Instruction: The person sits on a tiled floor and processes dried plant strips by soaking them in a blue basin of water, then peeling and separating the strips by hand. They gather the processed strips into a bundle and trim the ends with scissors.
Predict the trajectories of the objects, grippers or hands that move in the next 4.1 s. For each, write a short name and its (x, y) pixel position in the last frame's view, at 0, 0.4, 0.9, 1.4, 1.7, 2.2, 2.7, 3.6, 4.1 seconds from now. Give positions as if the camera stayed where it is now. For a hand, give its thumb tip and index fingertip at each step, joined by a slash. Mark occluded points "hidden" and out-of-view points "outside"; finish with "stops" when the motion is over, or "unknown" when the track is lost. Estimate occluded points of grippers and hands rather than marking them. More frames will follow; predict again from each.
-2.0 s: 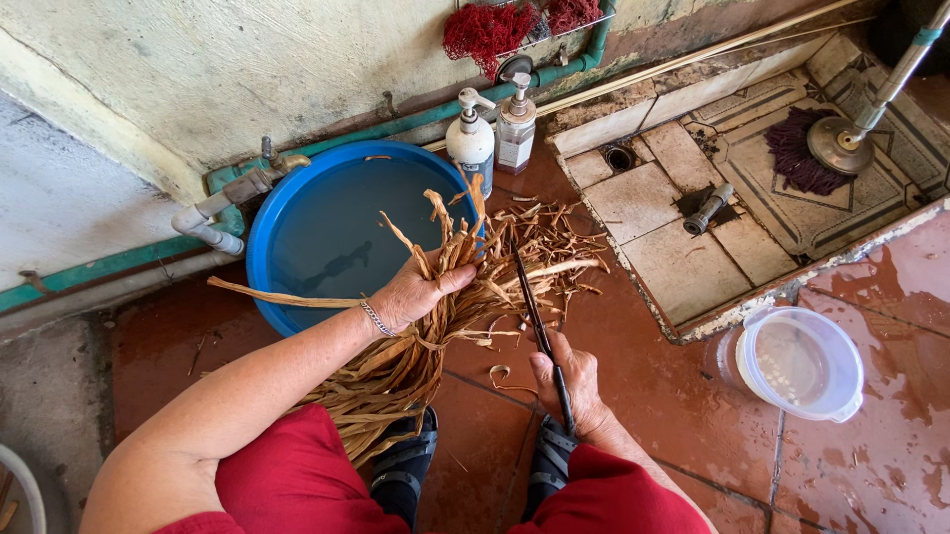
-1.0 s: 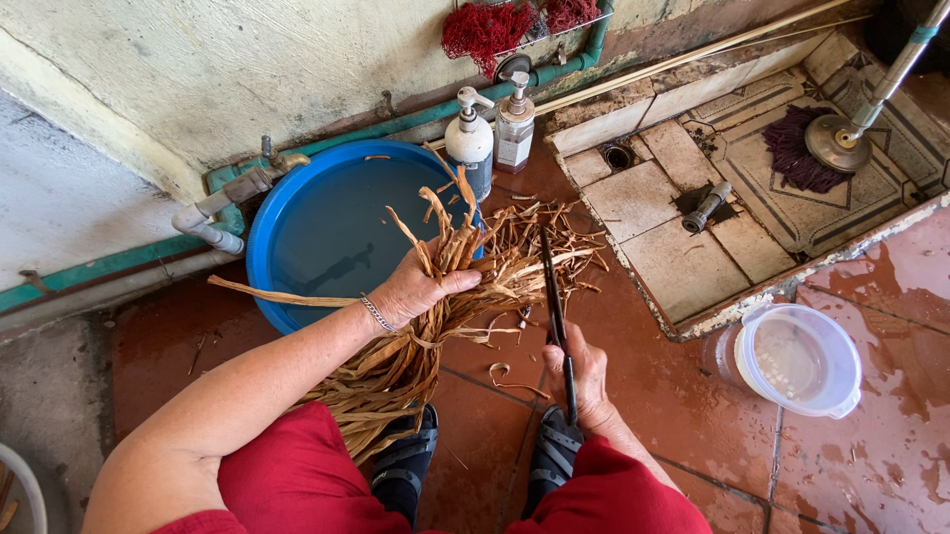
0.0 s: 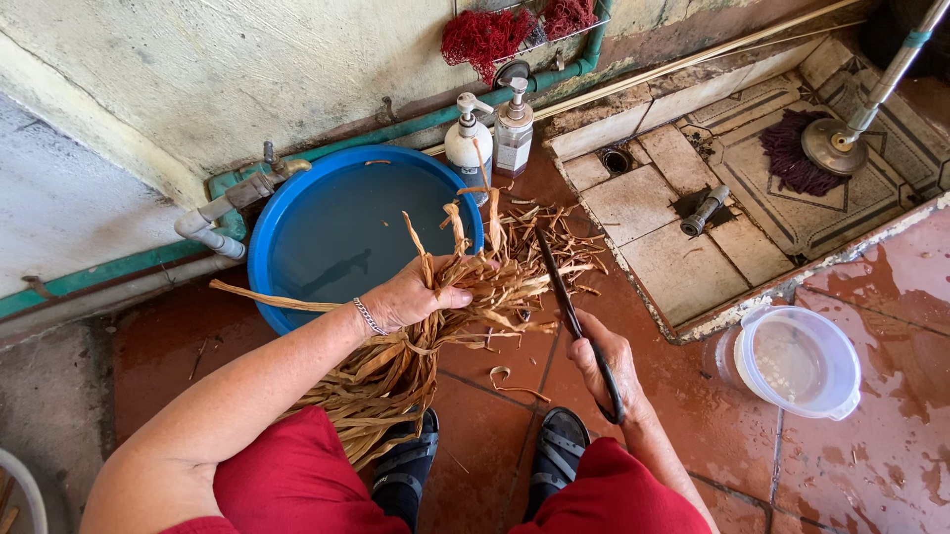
large black scissors: (572, 317) (552, 334) (554, 323) (580, 313) (611, 315) (544, 329) (584, 319) stops
left hand: (471, 301)/(493, 270) (450, 310)/(483, 290) (435, 312)/(465, 307) (438, 307)/(461, 304) (455, 299)/(462, 294) (459, 290)/(473, 252) (455, 292)/(481, 250) (453, 276)/(473, 259) (427, 270)/(391, 214)
right hand: (574, 342)/(565, 312) (568, 370)/(541, 322) (595, 356)/(530, 317) (579, 338)/(565, 312) (604, 333)/(587, 313) (527, 361)/(551, 306) (571, 342)/(576, 316) (572, 319)/(592, 311) (597, 314)/(570, 324)

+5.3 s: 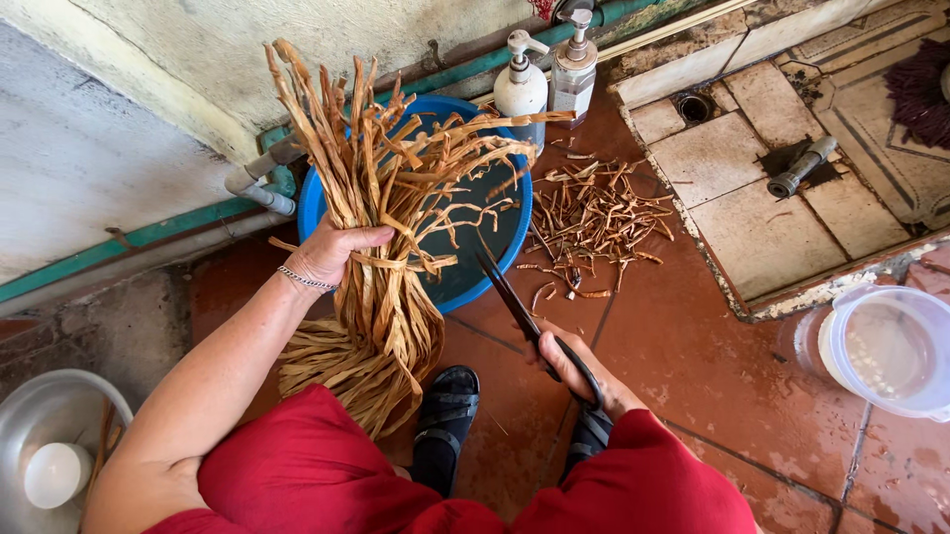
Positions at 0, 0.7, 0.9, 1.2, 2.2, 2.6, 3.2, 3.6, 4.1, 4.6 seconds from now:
bundle of dried plant strips: (382, 285) (419, 290) (417, 286) (417, 287) (416, 288) (420, 292) (419, 292) (421, 294) (416, 290) (426, 298)
large black scissors: (530, 326) (567, 318) (591, 320) (554, 310) (598, 292) (563, 302) (563, 304) (567, 292) (553, 310) (558, 304)
left hand: (390, 235)/(394, 211) (432, 243)/(436, 224) (429, 243)/(436, 223) (430, 248)/(437, 225) (425, 250)/(434, 229) (430, 254)/(438, 234) (430, 254)/(438, 234) (434, 259)/(443, 239) (421, 250)/(430, 230) (445, 262)/(456, 240)
right hand: (545, 333)/(517, 322) (578, 321)/(547, 325) (590, 341)/(569, 315) (568, 331)/(540, 293) (619, 304)/(570, 289) (601, 313)/(533, 309) (599, 311)/(531, 311) (606, 296)/(536, 300) (592, 312)/(524, 321) (583, 305)/(535, 320)

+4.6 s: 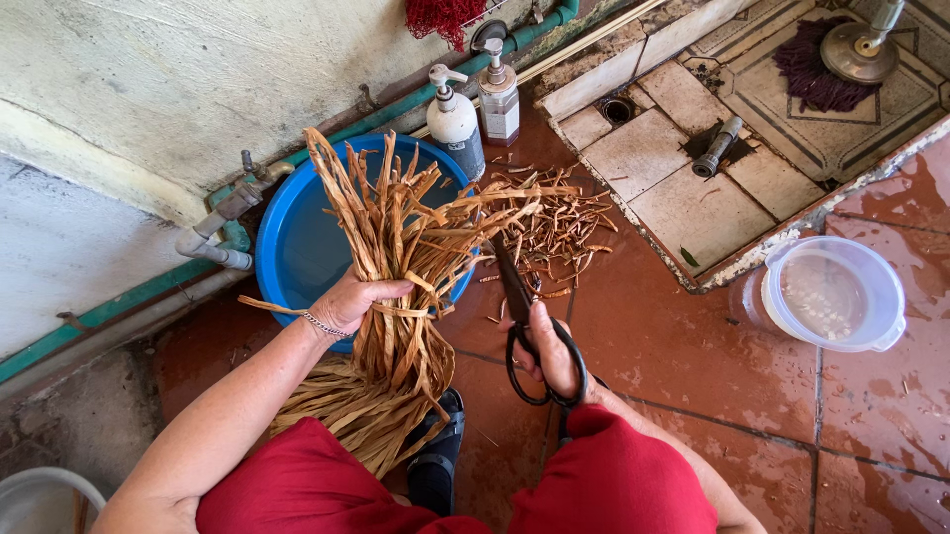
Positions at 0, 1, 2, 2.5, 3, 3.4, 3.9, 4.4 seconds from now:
bundle of dried plant strips: (395, 326) (401, 329) (413, 334) (410, 329) (413, 335) (420, 334) (381, 313) (344, 333)
large black scissors: (521, 309) (556, 305) (541, 319) (570, 318) (564, 311) (576, 310) (547, 320) (490, 329)
left hand: (408, 288)/(416, 265) (422, 294)/(421, 270) (434, 308)/(436, 283) (426, 302)/(426, 284) (433, 308)/(432, 285) (439, 306)/(436, 287) (366, 255)/(375, 243) (323, 266)/(335, 247)
right hand: (543, 305)/(504, 328) (543, 318)/(556, 285) (527, 337)/(542, 304) (556, 336)/(570, 302) (550, 324)/(564, 297) (565, 330)/(572, 300) (560, 350)/(536, 319) (481, 360)/(488, 308)

